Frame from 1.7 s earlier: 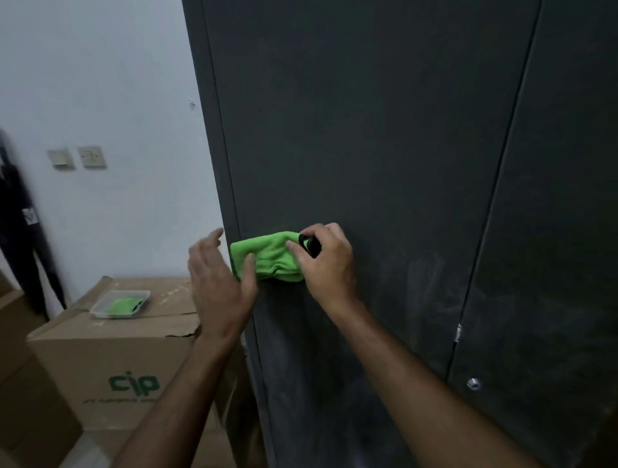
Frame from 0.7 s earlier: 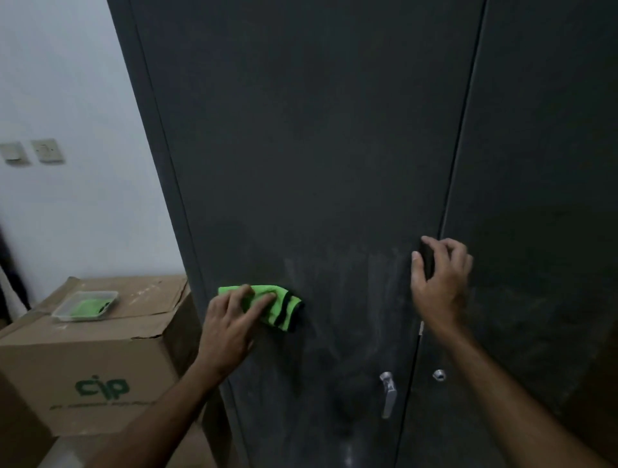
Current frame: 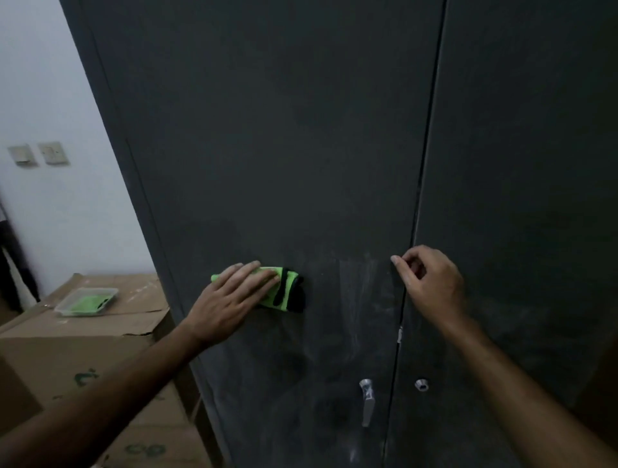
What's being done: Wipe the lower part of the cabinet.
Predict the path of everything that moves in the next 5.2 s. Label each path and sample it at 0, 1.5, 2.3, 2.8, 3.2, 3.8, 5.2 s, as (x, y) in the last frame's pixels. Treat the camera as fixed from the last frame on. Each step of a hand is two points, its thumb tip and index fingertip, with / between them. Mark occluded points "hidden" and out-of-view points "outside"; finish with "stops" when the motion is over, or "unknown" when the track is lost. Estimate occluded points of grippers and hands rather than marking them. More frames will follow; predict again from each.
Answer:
green cloth with black trim: (267, 288) (336, 243) (384, 275) (407, 312) (446, 308) (491, 312) (590, 295)
left hand: (252, 294)/(271, 271) (328, 253)/(338, 234) (380, 285)/(395, 268) (401, 315)/(421, 305) (438, 307)/(457, 296) (488, 317)/(498, 305) (586, 306)/(596, 287)
right hand: (395, 258)/(405, 264) (418, 253)/(432, 222) (461, 263)/(437, 227) (517, 278)/(517, 251) (559, 278)/(565, 244) (571, 272)/(566, 243) outside

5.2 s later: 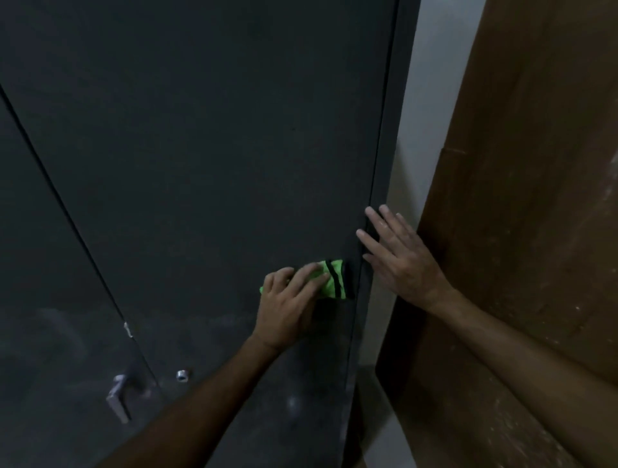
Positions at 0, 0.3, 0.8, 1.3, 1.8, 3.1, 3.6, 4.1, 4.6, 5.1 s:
green cloth with black trim: (318, 280) (341, 297) (351, 276) (362, 307) (351, 323) (340, 314) (346, 348) (314, 327) (283, 320) (307, 338)
left hand: (314, 291)/(323, 271) (333, 304)/(347, 284) (346, 291)/(352, 266) (354, 316)/(367, 296) (341, 328)/(351, 316) (335, 325)/(340, 305) (335, 351)/(353, 339) (308, 336)/(315, 319) (274, 328)/(279, 316) (295, 343)/(308, 333)
right hand: (369, 250)/(363, 225) (378, 246)/(366, 226) (391, 239)/(368, 225) (388, 239)/(367, 226) (386, 242)/(366, 225) (362, 273)/(354, 258) (354, 291)/(349, 273) (345, 311)/(342, 293) stops

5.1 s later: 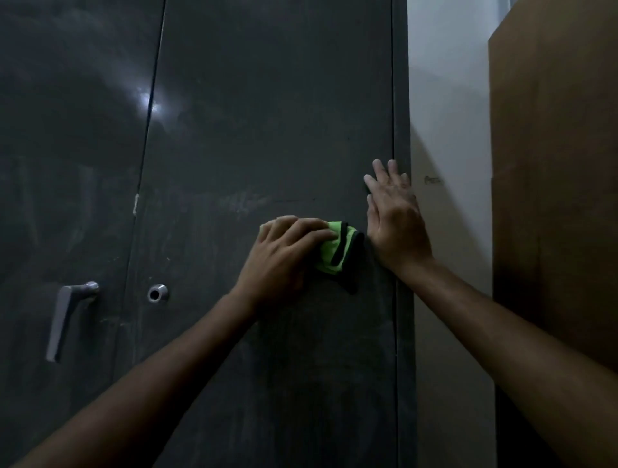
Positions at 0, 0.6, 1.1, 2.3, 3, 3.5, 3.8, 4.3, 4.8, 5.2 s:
green cloth with black trim: (328, 246) (278, 197) (291, 229) (208, 191) (200, 199) (175, 239) (159, 229) (110, 207) (97, 144) (54, 158)
left hand: (311, 254)/(329, 231) (267, 210)/(274, 187) (278, 235)/(292, 213) (195, 197)/(206, 178) (188, 205)/(197, 184) (155, 245)/(182, 226) (144, 235)/(162, 213) (96, 217)/(110, 195) (91, 159)/(92, 144) (51, 175)/(54, 161)
right hand: (375, 200)/(372, 177) (375, 203)/(369, 179) (334, 195)/(328, 167) (327, 188)/(324, 169) (249, 207)/(250, 184) (239, 206)/(241, 182) (240, 207)/(242, 183) (161, 240)/(161, 219) (140, 258)/(147, 234) (143, 259)/(148, 235)

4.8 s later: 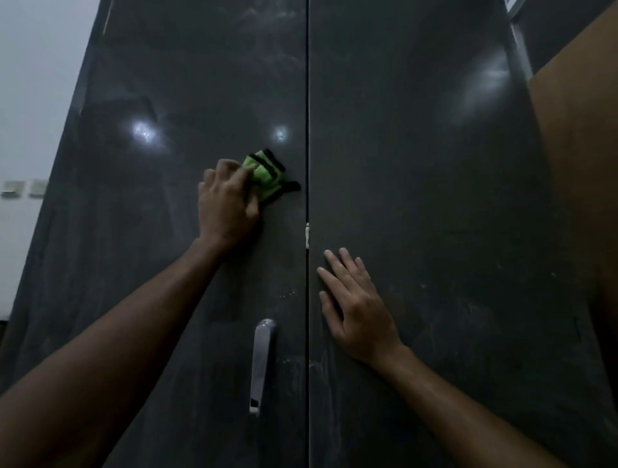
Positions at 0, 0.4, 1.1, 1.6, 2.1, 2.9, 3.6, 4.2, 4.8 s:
green cloth with black trim: (260, 176) (215, 188) (177, 186) (135, 199) (160, 227) (78, 216) (143, 283) (239, 241) (283, 278)
left hand: (254, 191)/(251, 175) (214, 206)/(209, 192) (170, 203)/(165, 190) (132, 217)/(127, 207) (146, 245)/(144, 229) (76, 236)/(70, 223) (132, 300)/(132, 275) (236, 255)/(235, 235) (281, 318)/(265, 272)
right hand: (324, 292)/(321, 266) (326, 292)/(322, 268) (328, 294)/(322, 268) (329, 295)/(322, 268) (328, 295)/(321, 268) (326, 295)/(321, 269) (328, 296)/(322, 268) (343, 325)/(340, 301) (285, 300)/(284, 272)

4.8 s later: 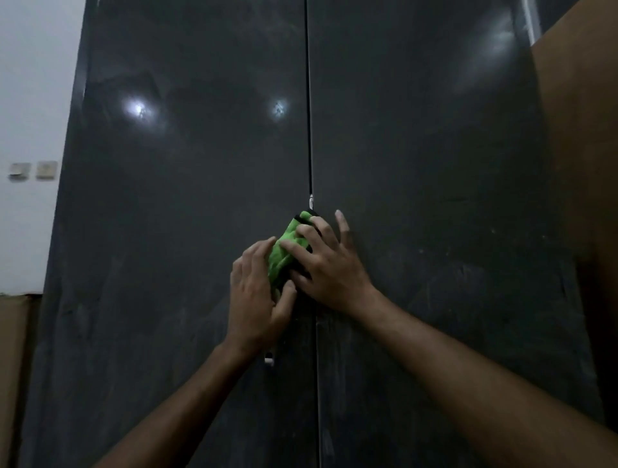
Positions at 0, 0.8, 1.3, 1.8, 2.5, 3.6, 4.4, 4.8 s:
green cloth with black trim: (291, 246) (392, 251) (480, 202) (500, 188) (460, 229) (448, 262) (318, 299) (312, 360)
left hand: (290, 282)/(274, 241) (299, 282)/(284, 251) (305, 284)/(290, 257) (308, 286)/(292, 258) (305, 286)/(291, 258) (307, 284)/(290, 259) (238, 281)/(273, 301) (230, 284)/(276, 314)
right hand: (293, 266)/(291, 241) (403, 272)/(407, 244) (475, 224)/(491, 195) (489, 209)/(509, 184) (468, 249)/(467, 217) (441, 289)/(448, 256) (335, 317)/(326, 289) (328, 379)/(314, 348)

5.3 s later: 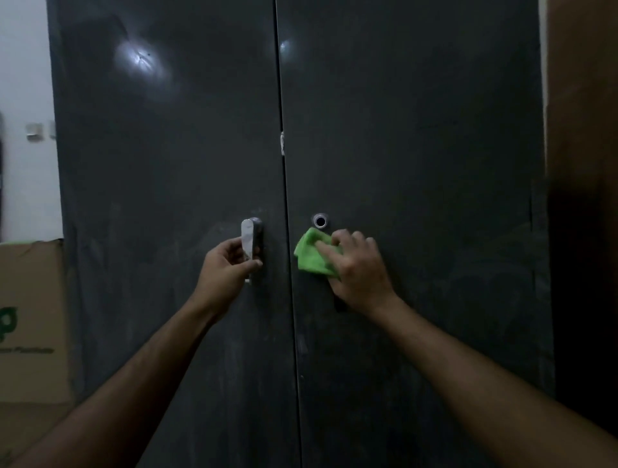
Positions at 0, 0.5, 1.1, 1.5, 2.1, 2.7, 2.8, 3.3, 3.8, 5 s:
green cloth with black trim: (318, 253) (325, 295) (365, 253) (382, 249) (428, 261) (441, 289) (473, 272) (524, 215) (451, 234) (271, 287)
left hand: (256, 266)/(258, 246) (255, 262)/(255, 246) (297, 299)/(236, 246) (296, 299)/(237, 247) (297, 301)/(239, 246) (297, 300)/(239, 246) (296, 300)/(239, 246) (297, 301)/(239, 245) (297, 300)/(238, 246) (283, 313)/(241, 253)
right hand: (333, 272)/(323, 246) (341, 307)/(326, 282) (371, 277)/(367, 246) (387, 278)/(388, 243) (442, 284)/(438, 250) (460, 316)/(453, 279) (486, 300)/(482, 265) (535, 248)/(532, 215) (460, 264)/(455, 232) (284, 293)/(272, 278)

